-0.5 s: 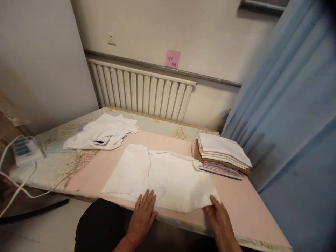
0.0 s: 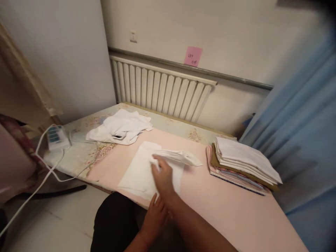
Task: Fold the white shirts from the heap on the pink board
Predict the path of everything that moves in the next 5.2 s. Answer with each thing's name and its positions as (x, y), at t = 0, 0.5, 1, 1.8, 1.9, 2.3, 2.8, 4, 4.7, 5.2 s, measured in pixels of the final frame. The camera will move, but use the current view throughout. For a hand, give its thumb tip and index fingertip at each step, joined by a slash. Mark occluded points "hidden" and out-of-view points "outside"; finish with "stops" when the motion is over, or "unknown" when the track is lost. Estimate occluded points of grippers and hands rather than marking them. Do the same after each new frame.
plain white shirt: (156, 170) (152, 172) (155, 175) (156, 174) (155, 174) (159, 172) (182, 186) (179, 182) stops
right hand: (155, 166)/(154, 159) (155, 192)/(151, 185) (181, 191)/(180, 189) (177, 192)/(178, 193) (176, 191)/(177, 193) (177, 181)/(178, 180) (205, 196)/(206, 196) (189, 173)/(185, 165) (193, 170)/(195, 164) (192, 169)/(194, 162)

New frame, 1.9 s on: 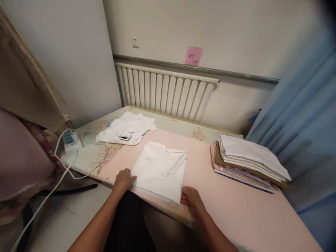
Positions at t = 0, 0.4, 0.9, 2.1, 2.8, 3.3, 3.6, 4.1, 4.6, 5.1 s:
plain white shirt: (160, 172) (164, 171) (186, 183) (183, 180) (183, 179) (183, 181) (182, 181) (181, 178) (184, 180) (184, 181)
left hand: (135, 176)/(131, 173) (141, 178)/(138, 173) (160, 183)/(160, 174) (175, 185)/(178, 177) (176, 185)/(179, 176) (176, 185)/(178, 177) (175, 184)/(178, 177) (190, 180)/(193, 172) (180, 168)/(181, 161) (174, 174)/(175, 165)
right hand: (181, 188)/(181, 190) (181, 179)/(182, 177) (210, 194)/(211, 194) (193, 171)/(189, 163) (197, 169)/(199, 162) (197, 167)/(198, 161) (197, 180)/(196, 172) (193, 194)/(193, 182) stops

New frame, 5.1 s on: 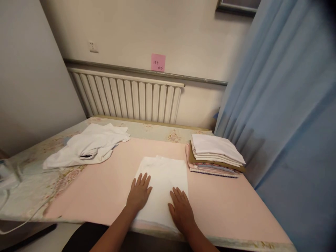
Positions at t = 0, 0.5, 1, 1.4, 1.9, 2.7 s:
plain white shirt: (161, 190) (161, 190) (159, 192) (160, 188) (184, 149) (216, 142)
left hand: (150, 187)/(150, 176) (138, 192)/(135, 182) (138, 186)/(135, 187) (144, 187)/(145, 182) (168, 144)/(163, 138) (203, 139)/(201, 137)
right hand: (170, 203)/(170, 192) (179, 205)/(183, 194) (184, 195)/(183, 193) (182, 189)/(179, 181) (210, 140)/(205, 130) (234, 143)/(233, 139)

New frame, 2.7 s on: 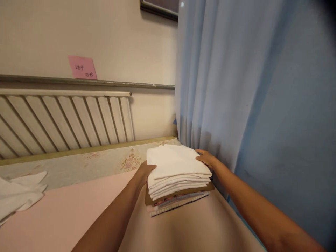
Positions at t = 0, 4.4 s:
plain white shirt: (176, 162) (172, 173)
white shirt with black buttons: (16, 193) outside
left hand: (159, 166)/(156, 161) outside
right hand: (195, 157)/(194, 151) outside

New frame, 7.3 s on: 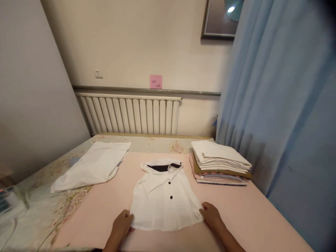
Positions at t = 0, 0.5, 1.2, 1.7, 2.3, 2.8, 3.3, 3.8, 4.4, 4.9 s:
white shirt with black buttons: (166, 198) (171, 211) (168, 211) (167, 206) (167, 201) stops
left hand: (132, 215)/(130, 218) (129, 228)/(130, 225) (137, 209)/(137, 200) stops
right hand: (203, 210)/(205, 213) (216, 232)/(219, 235) (176, 181)/(176, 182) unknown

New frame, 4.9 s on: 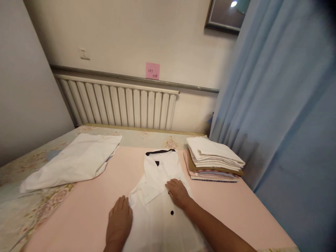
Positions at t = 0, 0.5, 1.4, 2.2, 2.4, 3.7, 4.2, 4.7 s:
left hand: (127, 208)/(128, 199) (127, 208)/(128, 198) (129, 206)/(129, 198) (130, 206)/(129, 198) (129, 206)/(129, 198) (139, 194)/(136, 189) (176, 183)/(177, 183) (169, 173)/(170, 175)
right hand: (171, 191)/(166, 187) (181, 186)/(178, 180) (205, 232)/(203, 227) (212, 236)/(204, 229) (211, 234)/(202, 229) (202, 223)/(195, 222) (199, 223)/(197, 225) (199, 224)/(197, 225)

